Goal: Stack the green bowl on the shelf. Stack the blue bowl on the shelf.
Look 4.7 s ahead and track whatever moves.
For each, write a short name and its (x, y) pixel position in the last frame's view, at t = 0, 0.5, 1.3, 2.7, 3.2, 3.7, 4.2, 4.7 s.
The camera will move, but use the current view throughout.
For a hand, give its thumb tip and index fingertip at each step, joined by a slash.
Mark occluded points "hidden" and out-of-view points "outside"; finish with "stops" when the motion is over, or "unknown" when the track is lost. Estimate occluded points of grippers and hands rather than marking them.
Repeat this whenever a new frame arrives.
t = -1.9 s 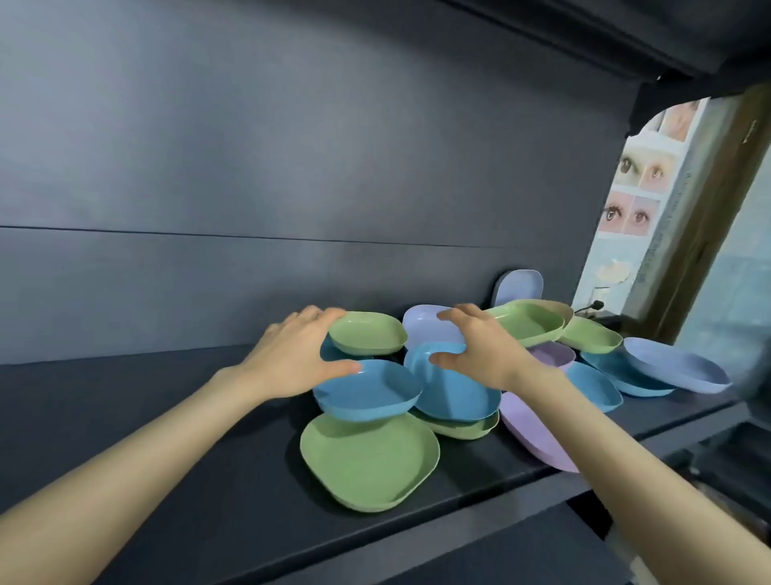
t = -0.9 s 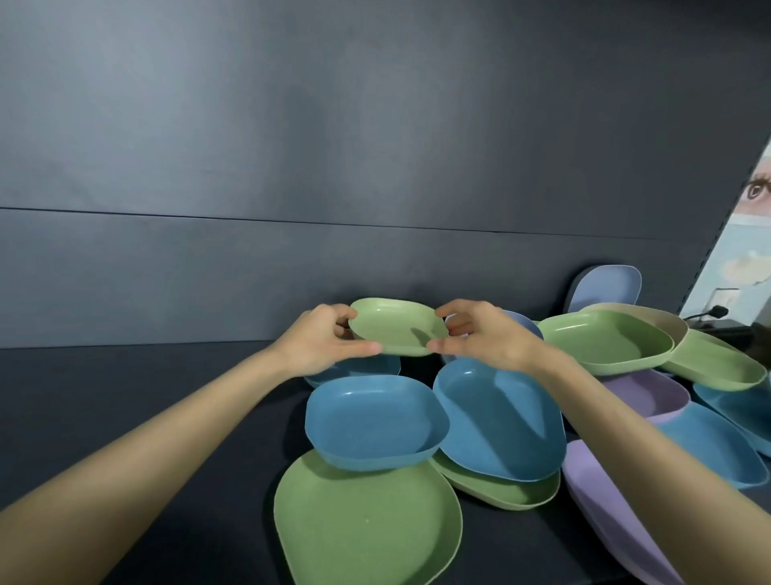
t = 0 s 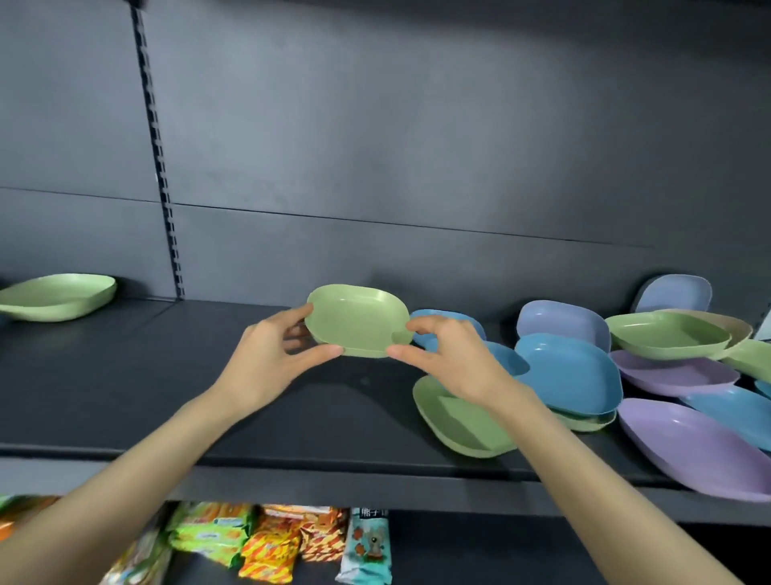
green plastic bowl: (359, 320) (289, 372) stops
blue plastic bowl: (506, 359) (506, 359) (506, 359) (449, 318) (448, 324) (457, 329) stops
blue plastic bowl: (569, 374) (569, 374) (569, 374) (569, 374) (569, 374) (569, 374) (570, 373) (566, 358)
left hand: (340, 348)/(322, 297) (258, 400)/(255, 352) (357, 363)/(355, 321) (423, 335)/(415, 315) (427, 335)/(418, 309) (514, 340)/(503, 316) (538, 371)/(520, 366) (540, 356)/(530, 341)
right hand: (387, 345)/(402, 326) (301, 400)/(343, 402) (454, 369)/(472, 342) (467, 340)/(471, 314) (465, 343)/(471, 318) (572, 369)/(583, 320) (601, 418)/(595, 353) (588, 398)/(593, 337)

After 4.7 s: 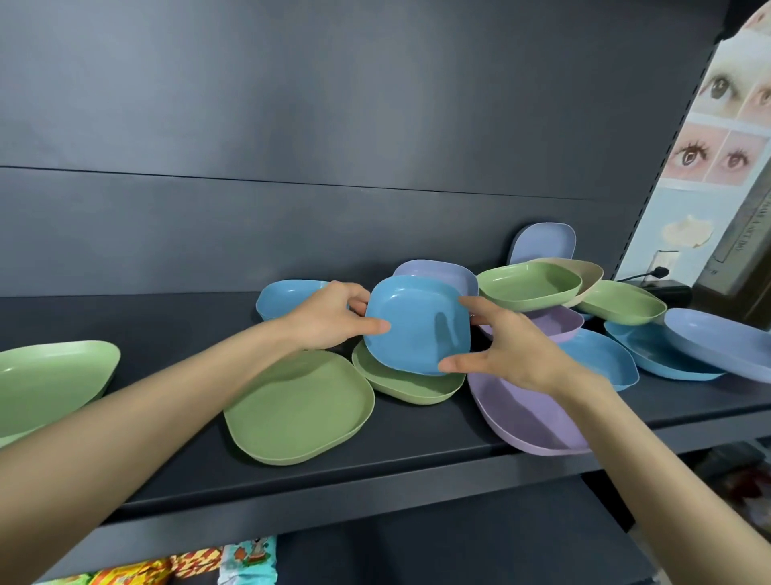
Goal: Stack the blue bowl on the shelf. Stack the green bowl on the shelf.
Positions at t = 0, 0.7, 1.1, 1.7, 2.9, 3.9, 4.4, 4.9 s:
blue plastic bowl: (417, 324) (313, 269) (299, 289) (298, 296) (303, 304) stops
green plastic bowl: (529, 285) (529, 285) (529, 285) (529, 285) (530, 285) (532, 278) (466, 244) (343, 277)
left hand: (389, 325)/(384, 308) (297, 287)/(297, 266) (287, 306)/(281, 288) (282, 322)/(280, 307) (511, 311)/(495, 283) (523, 299)/(511, 297) (458, 272)/(427, 237) (309, 315)/(284, 266)
right hand: (436, 367)/(449, 296) (350, 307)/(349, 274) (320, 319)/(334, 294) (312, 326)/(336, 301) (575, 297)/(574, 266) (574, 285)/(576, 280) (523, 269)/(526, 264) (383, 309)/(392, 271)

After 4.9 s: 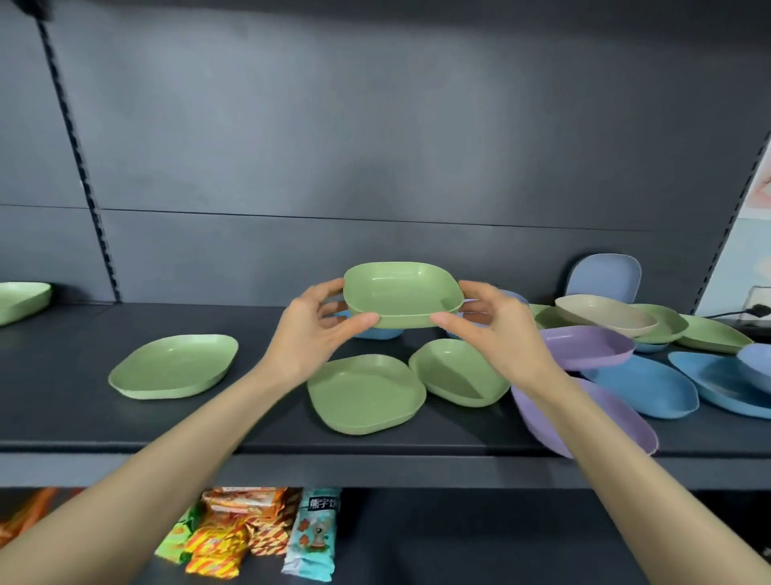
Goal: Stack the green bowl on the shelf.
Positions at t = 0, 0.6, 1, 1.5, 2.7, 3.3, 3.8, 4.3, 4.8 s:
green plastic bowl: (402, 293) (238, 319) (147, 316) outside outside outside outside outside outside
left hand: (375, 317)/(358, 281) (216, 355)/(205, 307) (121, 352)/(102, 302) outside outside outside outside outside outside
right hand: (432, 316)/(441, 288) (280, 347)/(307, 302) (201, 342)/(223, 301) outside outside/(16, 280) outside outside outside outside

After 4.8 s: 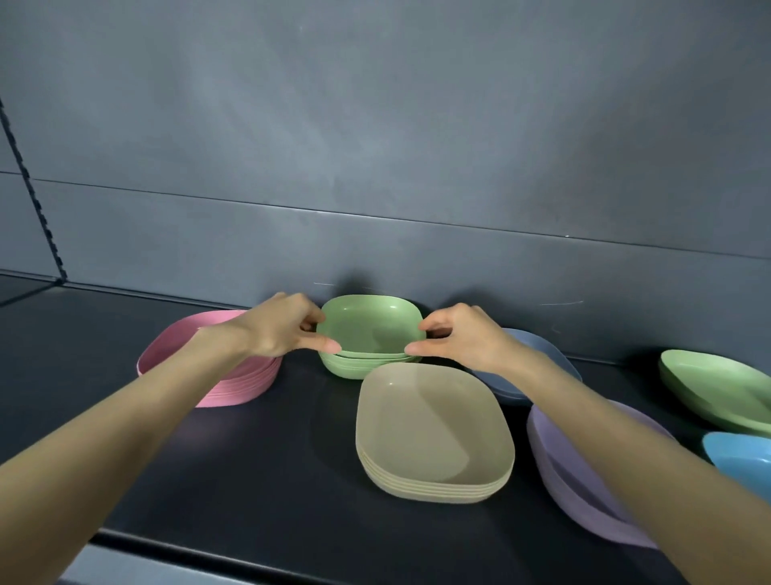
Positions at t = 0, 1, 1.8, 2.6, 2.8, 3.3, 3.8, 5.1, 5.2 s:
green plastic bowl: (372, 326) (456, 352) hidden hidden hidden hidden hidden hidden hidden
left hand: (350, 344)/(305, 341) (629, 300)/(610, 240) outside outside outside outside outside outside outside
right hand: (405, 350)/(428, 333) (718, 315)/(714, 264) outside outside outside outside outside outside outside

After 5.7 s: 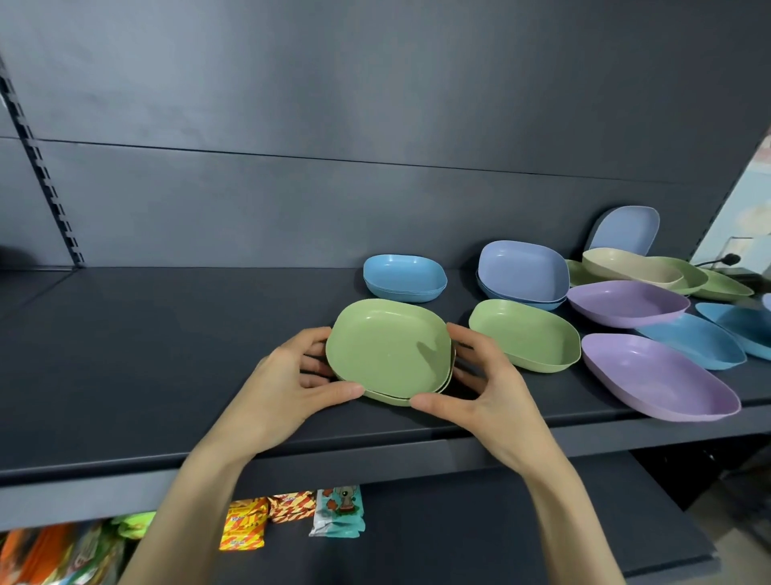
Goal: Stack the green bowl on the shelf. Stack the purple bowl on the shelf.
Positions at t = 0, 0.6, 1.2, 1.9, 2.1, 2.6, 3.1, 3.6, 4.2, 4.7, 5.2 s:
green plastic bowl: (389, 347) (389, 351) (513, 297) (525, 322) (517, 318) (384, 309) (319, 316) (319, 322) (317, 319) (331, 323) (331, 323)
green plastic bowl: (392, 399) (389, 396) (523, 332) (542, 351) (534, 348) (400, 345) (319, 346) (316, 354) (309, 352) hidden hidden
green plastic bowl: (525, 335) (525, 335) (525, 335) (525, 335) (524, 362) (390, 355) (321, 356) (320, 361) (317, 357) hidden hidden
left hand: (365, 389)/(349, 325) (362, 394)/(357, 332) (491, 329)/(474, 281) (505, 352)/(488, 308) (499, 352)/(478, 305) (382, 353)/(350, 301) (304, 351)/(283, 315) (296, 364)/(279, 303) (286, 352)/(275, 308) (326, 293)/(323, 238) (545, 254)/(546, 197)
right hand: (410, 406)/(436, 327) (409, 401)/(437, 330) (541, 342)/(552, 286) (557, 360)/(559, 306) (549, 359)/(550, 298) (411, 346)/(411, 288) (344, 346)/(360, 286) (345, 354)/(357, 295) (342, 348)/(357, 305) (432, 306)/(445, 274) (648, 257)/(657, 214)

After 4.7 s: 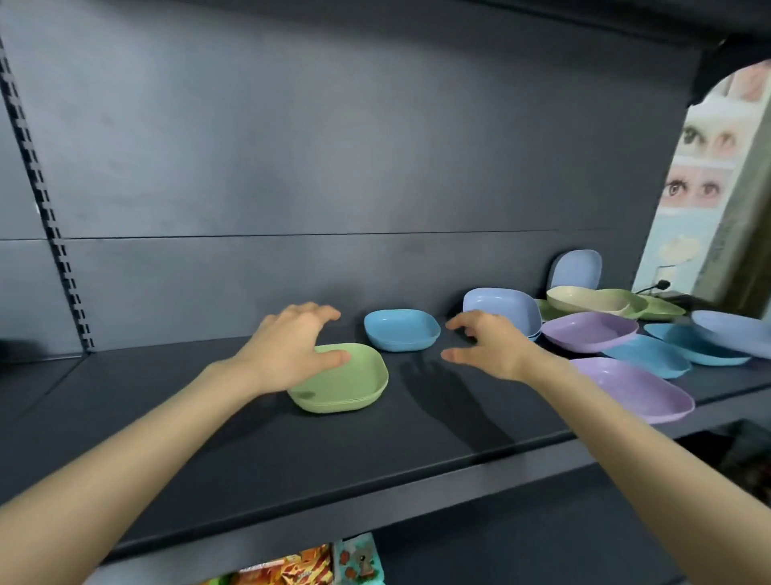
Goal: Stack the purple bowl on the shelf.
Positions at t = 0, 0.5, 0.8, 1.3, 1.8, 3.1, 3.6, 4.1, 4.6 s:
purple plastic bowl: (589, 330) (589, 330) (589, 330) (593, 331) (594, 323) (615, 378) (552, 332) (417, 313) (264, 326)
purple plastic bowl: (638, 390) (638, 390) (638, 390) (638, 390) (638, 390) (631, 416) (571, 364) (430, 340) (267, 352)
left hand: (353, 350)/(342, 303) (525, 299)/(517, 254) (593, 309)/(575, 272) (606, 350)/(581, 333) (603, 336)/(578, 329) (649, 410)/(600, 371) (586, 360)/(566, 333) (424, 339)/(411, 313) (237, 347)/(225, 311)
right hand: (440, 351)/(445, 323) (601, 293)/(600, 259) (648, 303)/(639, 272) (640, 336)/(631, 323) (644, 324)/(639, 320) (680, 417)/(666, 375) (604, 360)/(593, 327) (461, 334)/(457, 306) (290, 348)/(297, 314)

